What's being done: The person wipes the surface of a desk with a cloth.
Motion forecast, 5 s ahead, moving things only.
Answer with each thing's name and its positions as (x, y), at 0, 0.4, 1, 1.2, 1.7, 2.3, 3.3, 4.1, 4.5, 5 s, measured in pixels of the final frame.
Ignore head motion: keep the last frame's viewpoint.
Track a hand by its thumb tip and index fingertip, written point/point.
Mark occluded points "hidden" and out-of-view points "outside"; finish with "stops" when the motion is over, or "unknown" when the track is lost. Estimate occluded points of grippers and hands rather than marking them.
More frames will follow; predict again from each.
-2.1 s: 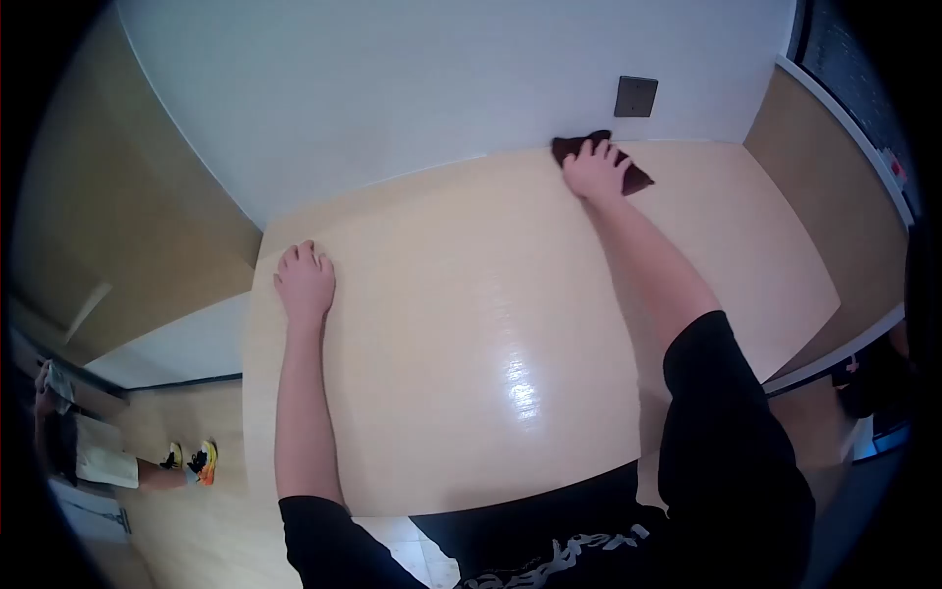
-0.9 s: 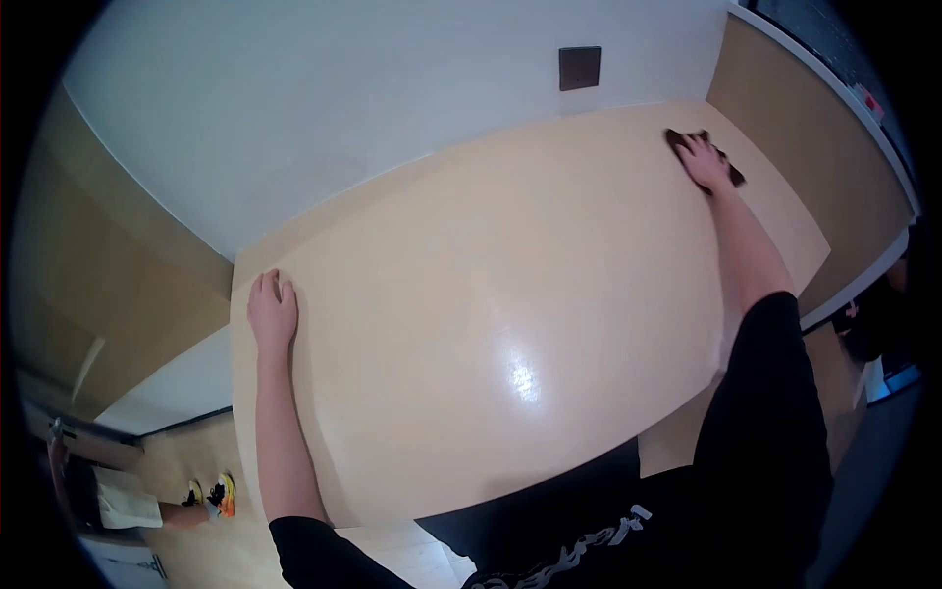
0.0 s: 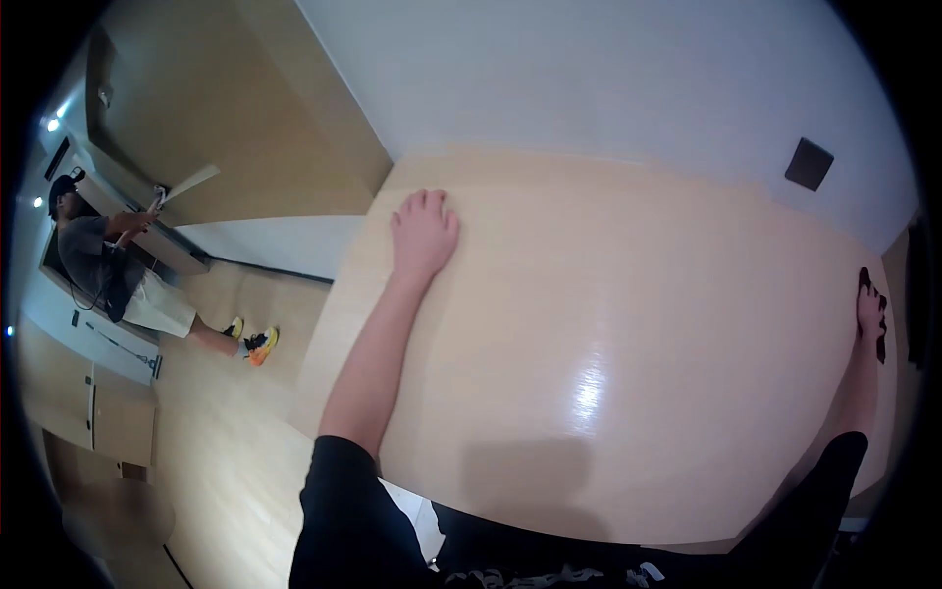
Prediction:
dark brown cloth: (873, 311) (756, 226) (680, 235) (808, 289) (880, 363) (877, 356) (562, 378) (630, 425) (828, 378) (871, 367)
left hand: (449, 210)/(441, 193) (450, 214)/(440, 198) (429, 211)/(426, 195) (426, 210)/(423, 196) (420, 213)/(417, 197) stops
right hand: (865, 285)/(875, 283) (727, 206)/(741, 190) (638, 224)/(660, 198) (785, 271)/(797, 253) (873, 340)/(882, 331) (869, 333)/(880, 323) (511, 384)/(514, 328) (577, 434)/(593, 379) (819, 351)/(834, 327) (868, 334)/(880, 331)

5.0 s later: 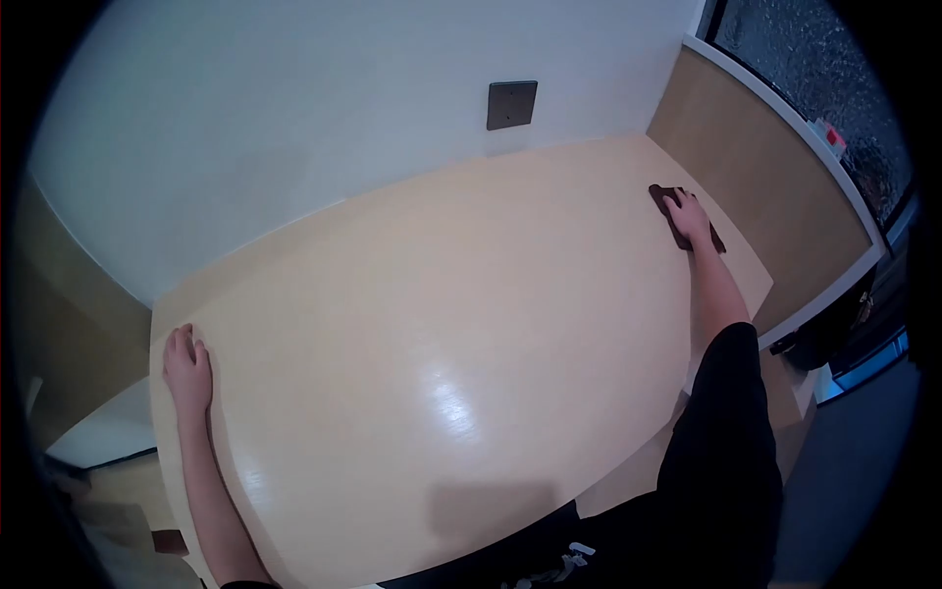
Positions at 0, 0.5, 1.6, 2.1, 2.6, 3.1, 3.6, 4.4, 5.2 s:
dark brown cloth: (686, 218) (678, 237) (497, 428) (722, 271) (735, 262) (683, 301) (433, 511) (735, 291) (504, 203)
right hand: (665, 197)/(677, 187) (647, 222)/(661, 205) (460, 456)/(445, 393) (705, 252)/(715, 238) (721, 240)/(735, 234) (659, 285)/(672, 257) (387, 557)/(373, 504) (734, 278)/(733, 263) (468, 184)/(504, 175)

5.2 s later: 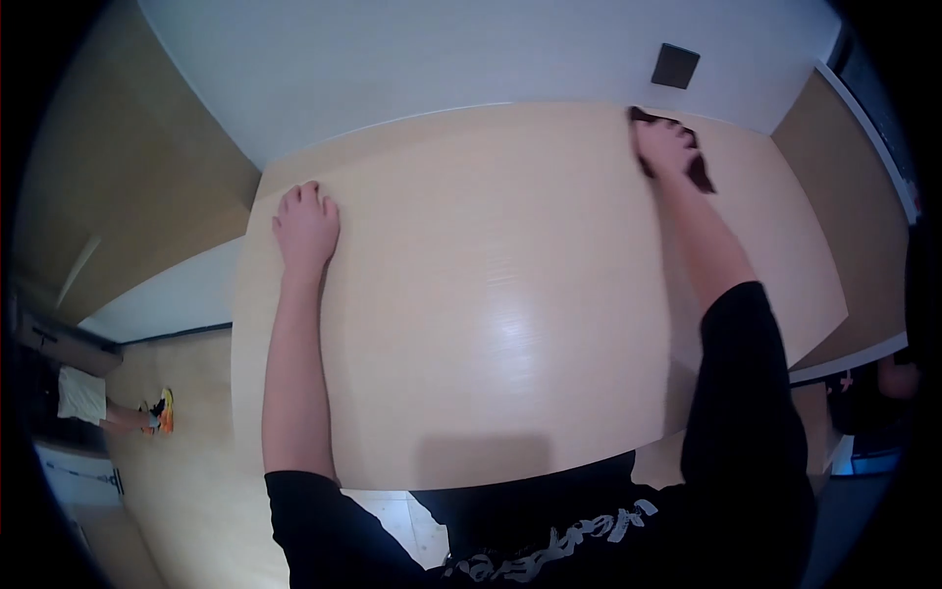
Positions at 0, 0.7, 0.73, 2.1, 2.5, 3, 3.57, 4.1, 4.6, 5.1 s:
dark brown cloth: (670, 149) (487, 151) (506, 148) (773, 169) (708, 145) (487, 146) (452, 159) (624, 149) (777, 201) (787, 195)
right hand: (645, 120)/(673, 124) (439, 142)/(453, 117) (461, 135)/(476, 112) (759, 144)/(769, 151) (687, 118)/(711, 125) (449, 123)/(483, 97) (397, 155)/(413, 118) (585, 135)/(598, 107) (761, 178)/(767, 168) (777, 172)/(780, 164)

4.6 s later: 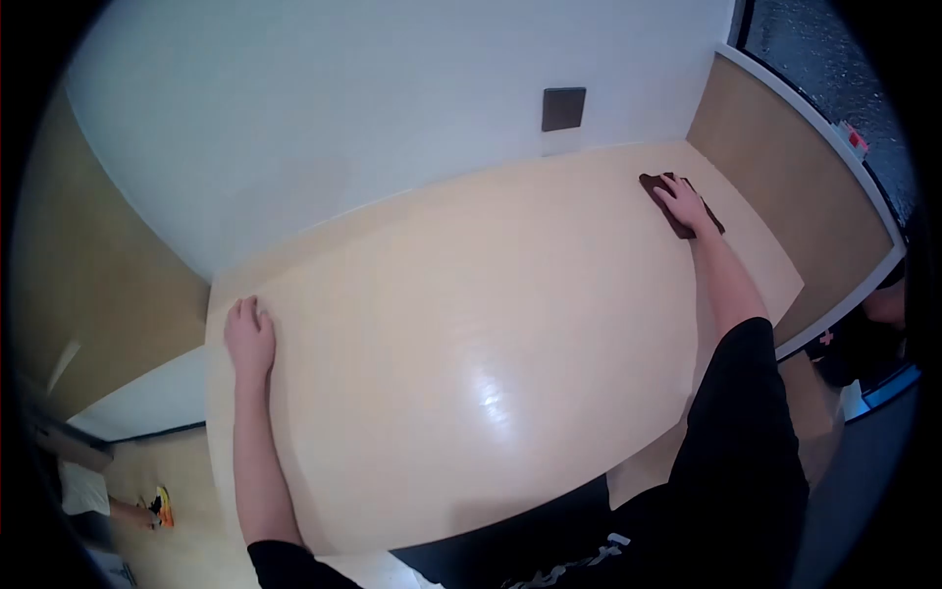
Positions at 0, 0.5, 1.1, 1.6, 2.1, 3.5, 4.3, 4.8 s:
dark brown cloth: (680, 205) (699, 192) (688, 193) (559, 205) (347, 313) (712, 204) (553, 227) (415, 315)
right hand: (656, 190)/(663, 176) (682, 174)/(685, 165) (664, 177)/(678, 168) (520, 194)/(543, 170) (303, 323)/(317, 276) (697, 184)/(702, 177) (508, 219)/(522, 193) (373, 327)/(374, 283)

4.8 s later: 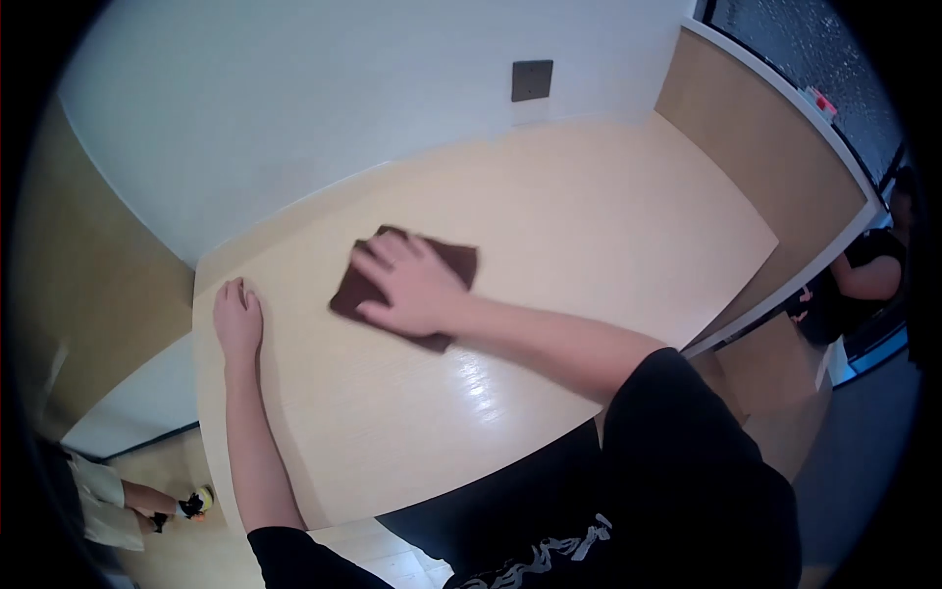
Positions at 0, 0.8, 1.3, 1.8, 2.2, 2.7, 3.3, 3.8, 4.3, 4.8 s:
dark brown cloth: (406, 287) (696, 177) (696, 176) (568, 196) (332, 344) (606, 218) (704, 187) (703, 187) (578, 245) (422, 388)
right hand: (366, 303)/(363, 259) (679, 162)/(683, 149) (678, 164)/(686, 151) (538, 184)/(551, 166) (287, 361)/(290, 302) (576, 206)/(591, 182) (686, 169)/(700, 164) (685, 171)/(700, 164) (544, 241)/(557, 201) (381, 413)/(379, 345)

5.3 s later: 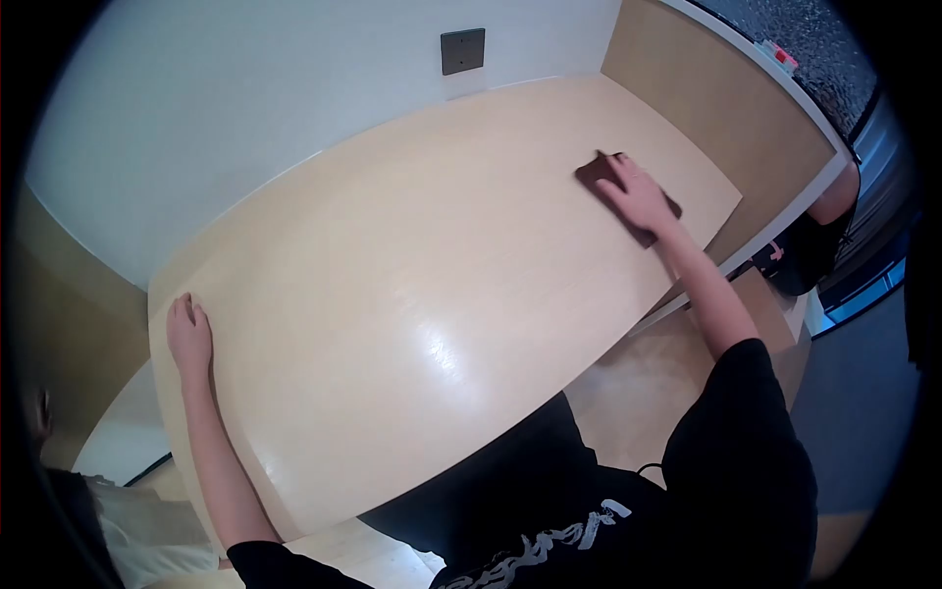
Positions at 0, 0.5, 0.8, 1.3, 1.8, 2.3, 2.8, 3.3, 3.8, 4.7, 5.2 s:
dark brown cloth: (629, 196) (669, 161) (672, 157) (576, 235) (472, 390) (671, 214) (702, 185) (666, 220) (475, 365) (674, 154) (625, 159)
right hand: (602, 184)/(613, 158) (651, 144)/(658, 133) (649, 141)/(656, 131) (545, 233)/(552, 187) (437, 431)/(426, 351) (653, 199)/(664, 176) (688, 169)/(698, 158) (644, 201)/(661, 176) (442, 422)/(414, 367) (657, 139)/(670, 132) (593, 152)/(600, 130)

